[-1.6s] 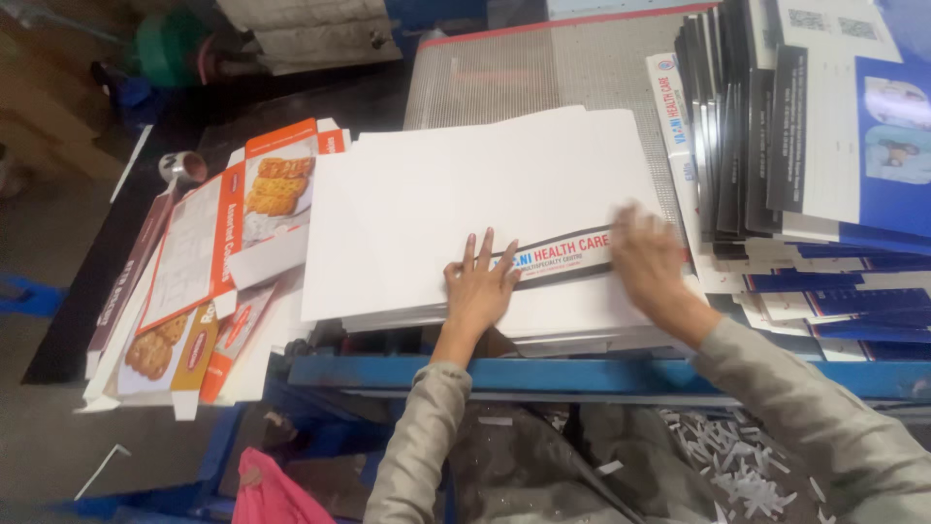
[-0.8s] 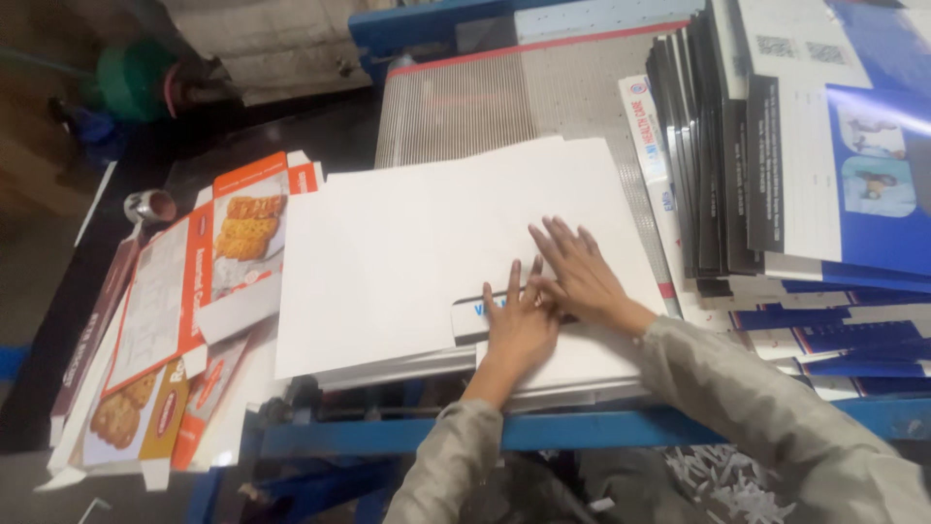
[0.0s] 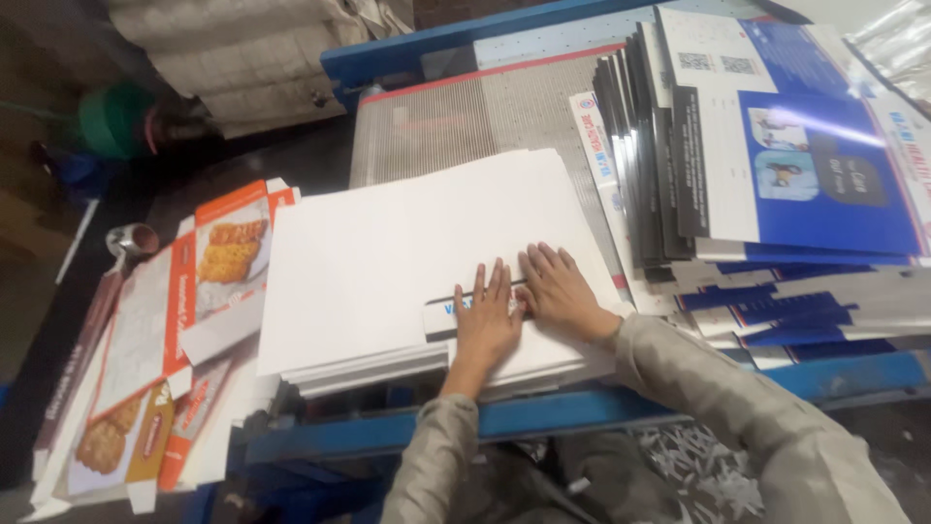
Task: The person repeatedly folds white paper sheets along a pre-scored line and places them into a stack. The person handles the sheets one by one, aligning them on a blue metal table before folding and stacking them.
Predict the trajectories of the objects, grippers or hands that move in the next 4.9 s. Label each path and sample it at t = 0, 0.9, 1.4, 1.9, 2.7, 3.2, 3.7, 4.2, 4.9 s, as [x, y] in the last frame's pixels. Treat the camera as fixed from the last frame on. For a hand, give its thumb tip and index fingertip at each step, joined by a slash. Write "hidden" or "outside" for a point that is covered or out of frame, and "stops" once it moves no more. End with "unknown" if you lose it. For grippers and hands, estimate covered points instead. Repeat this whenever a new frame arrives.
printed paper folder sheet: [433, 262] [468, 335] [821, 251] [812, 149] [776, 159] stops
printed paper folder sheet: hidden hidden [386, 348] [386, 348] [418, 329] [421, 330] [399, 313] [388, 294] [386, 308]
left hand: [523, 306]/[509, 276] [380, 398]/[397, 363] [521, 149]/[561, 139] [594, 292]/[568, 261] [538, 374]/[504, 331] [568, 379]/[542, 336] [540, 314]/[537, 297] [539, 319]/[541, 303] [540, 316]/[541, 294]
right hand: [516, 289]/[524, 250] [650, 414]/[671, 389] [699, 376]/[731, 380] [777, 225]/[756, 197] [740, 275]/[717, 212] [606, 344]/[592, 330] [547, 303]/[542, 292] [542, 305]/[544, 300] [550, 308]/[542, 295]

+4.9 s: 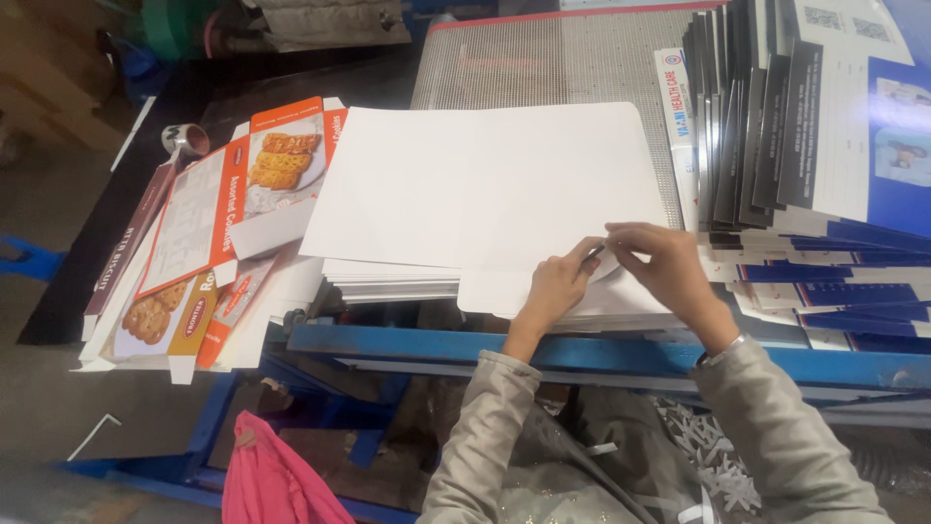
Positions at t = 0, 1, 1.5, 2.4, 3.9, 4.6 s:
printed paper folder sheet: [480, 192] [491, 192] [513, 198] [505, 193] [500, 172] [494, 174]
left hand: [597, 259]/[602, 238] [601, 262]/[600, 253] [605, 268]/[607, 255] [505, 231]/[476, 208] [524, 244]/[521, 214] [524, 259]/[516, 215]
right hand: [614, 248]/[609, 233] [751, 340]/[737, 331] [627, 264]/[627, 255] [633, 239]/[647, 246] [631, 214]/[641, 209] [465, 259]/[469, 210]

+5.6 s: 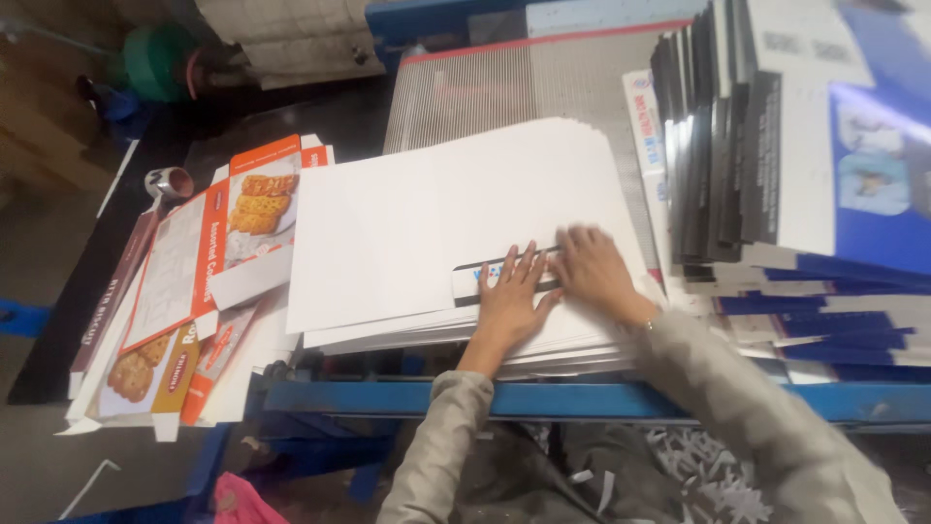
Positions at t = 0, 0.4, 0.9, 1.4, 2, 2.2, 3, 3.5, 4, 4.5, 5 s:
printed paper folder sheet: [454, 233] [474, 268] [469, 281] [463, 287] [468, 308] [496, 274] outside [881, 134] [868, 153] stops
printed paper folder sheet: hidden [345, 313] [345, 313] [345, 313] [345, 313] [345, 313] [345, 313] [345, 313] [474, 231] [474, 241] [441, 203]
left hand: [559, 294]/[542, 252] [578, 391]/[544, 322] [597, 376]/[588, 374] [573, 359]/[566, 379] [473, 389]/[472, 369] [377, 383]/[383, 368] [685, 199]/[670, 172] [573, 364]/[533, 316] [583, 374]/[542, 315] [572, 368]/[544, 325] [498, 291]/[491, 292]
right hand: [551, 261]/[560, 232] [606, 371]/[583, 344] [596, 370]/[595, 355] [582, 372]/[592, 361] [615, 378]/[614, 369] [616, 487]/[679, 444] [869, 274]/[843, 223] [878, 239]/[844, 204] [763, 305]/[753, 229] [663, 351]/[634, 337] [592, 286]/[583, 278]

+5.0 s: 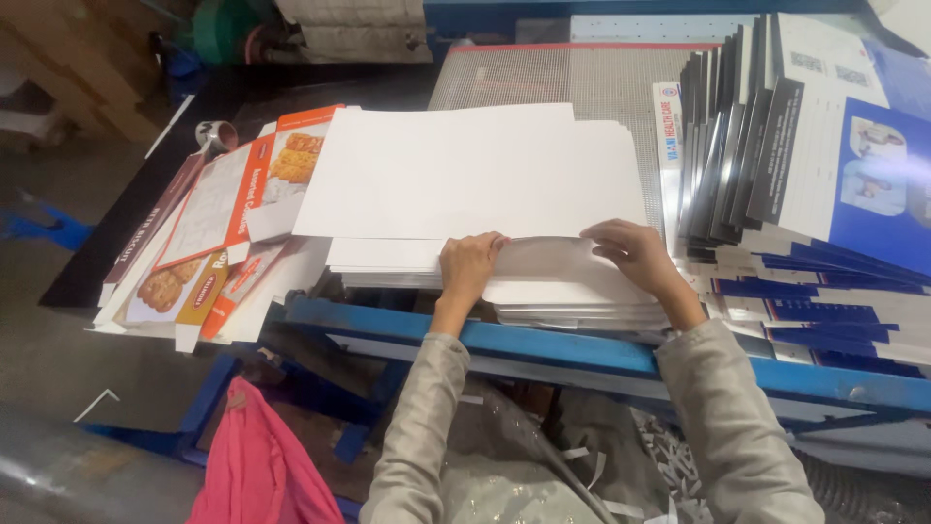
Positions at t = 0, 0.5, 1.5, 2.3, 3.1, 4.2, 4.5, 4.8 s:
printed paper folder sheet: [465, 175] [465, 133] [473, 95] [474, 134] [479, 161] [472, 130] [473, 114] [480, 86]
left hand: [510, 238]/[503, 242] [575, 242]/[578, 234] [568, 253]/[583, 236] [571, 247]/[580, 236] [583, 247]/[583, 242] [540, 228]/[511, 209] [531, 233]/[520, 198] [529, 235]/[515, 204]
right hand: [594, 244]/[586, 236] [593, 235]/[593, 224] [589, 238]/[586, 230] [581, 236]/[587, 225] [602, 249]/[604, 240] [620, 238]/[636, 229] [516, 246]/[516, 220] [527, 221]/[536, 178]

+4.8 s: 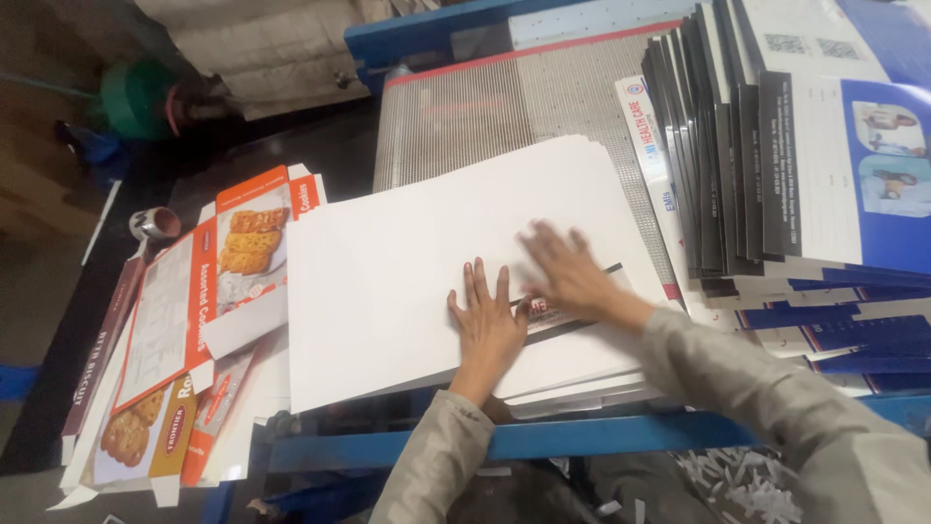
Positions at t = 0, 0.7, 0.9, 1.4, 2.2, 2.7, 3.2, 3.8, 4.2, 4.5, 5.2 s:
printed paper folder sheet: [451, 279] [453, 283] [460, 281] [450, 268] [448, 292] [467, 322] [675, 149] outside [880, 136] [855, 146] [855, 146]
printed paper folder sheet: hidden hidden hidden hidden hidden hidden [346, 464] [346, 464] [485, 397] [486, 418] [438, 340]
left hand: [526, 305]/[501, 269] [576, 302]/[561, 261] [575, 302]/[566, 270] [559, 296]/[550, 273] [592, 430]/[584, 420] [446, 482]/[458, 461] [423, 202]/[455, 181] [674, 345]/[628, 301] [611, 408]/[564, 354] [609, 409]/[567, 354] [574, 329]/[585, 309]
right hand: [520, 291]/[520, 236] [543, 286]/[534, 237] [536, 275]/[527, 228] [545, 288]/[548, 244] [634, 408]/[633, 403] [705, 431]/[688, 432] [725, 465]/outside outside/[929, 221] [837, 303]/[823, 240] [684, 379]/[659, 361] [600, 319]/[596, 304]

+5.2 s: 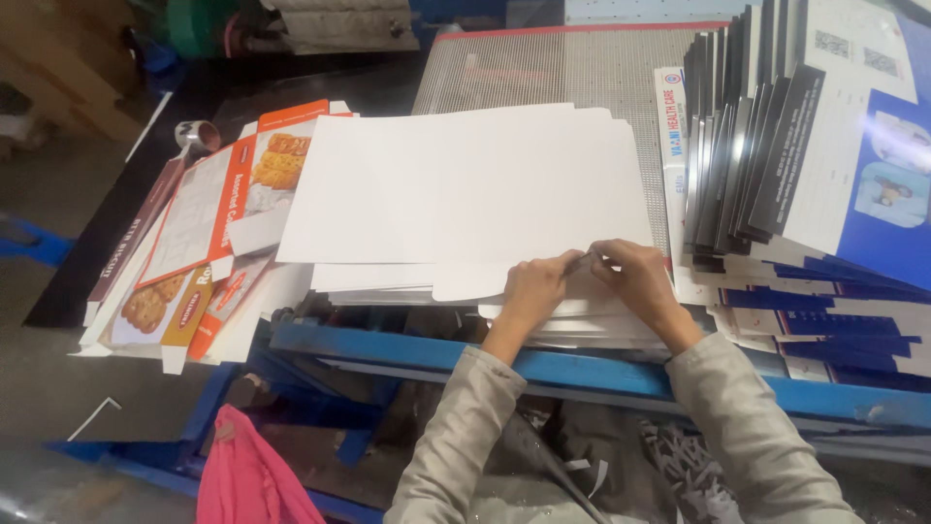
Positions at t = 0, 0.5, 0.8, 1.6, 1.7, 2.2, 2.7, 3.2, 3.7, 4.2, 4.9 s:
printed paper folder sheet: [451, 196] [451, 177] [449, 173] [449, 184] [448, 190] [466, 226] [471, 202] [469, 188] [468, 187] [466, 174] [467, 201]
left hand: [568, 268]/[582, 253] [566, 261]/[577, 242] [569, 259]/[578, 243] [559, 247]/[560, 240] [559, 248]/[559, 242] [574, 273]/[573, 262] [498, 246]/[474, 236] [522, 258]/[523, 231] [518, 269]/[517, 248] [562, 263]/[563, 239] [545, 289]/[524, 244]
right hand: [593, 262]/[592, 248] [596, 249]/[596, 231] [588, 251]/[586, 241] [679, 283]/[679, 278] [710, 358]/[696, 350] [596, 263]/[598, 251] [625, 255]/[632, 253] [631, 253]/[633, 246] [522, 231]/[532, 185] [550, 218]/[563, 175] [576, 322]/[590, 274]

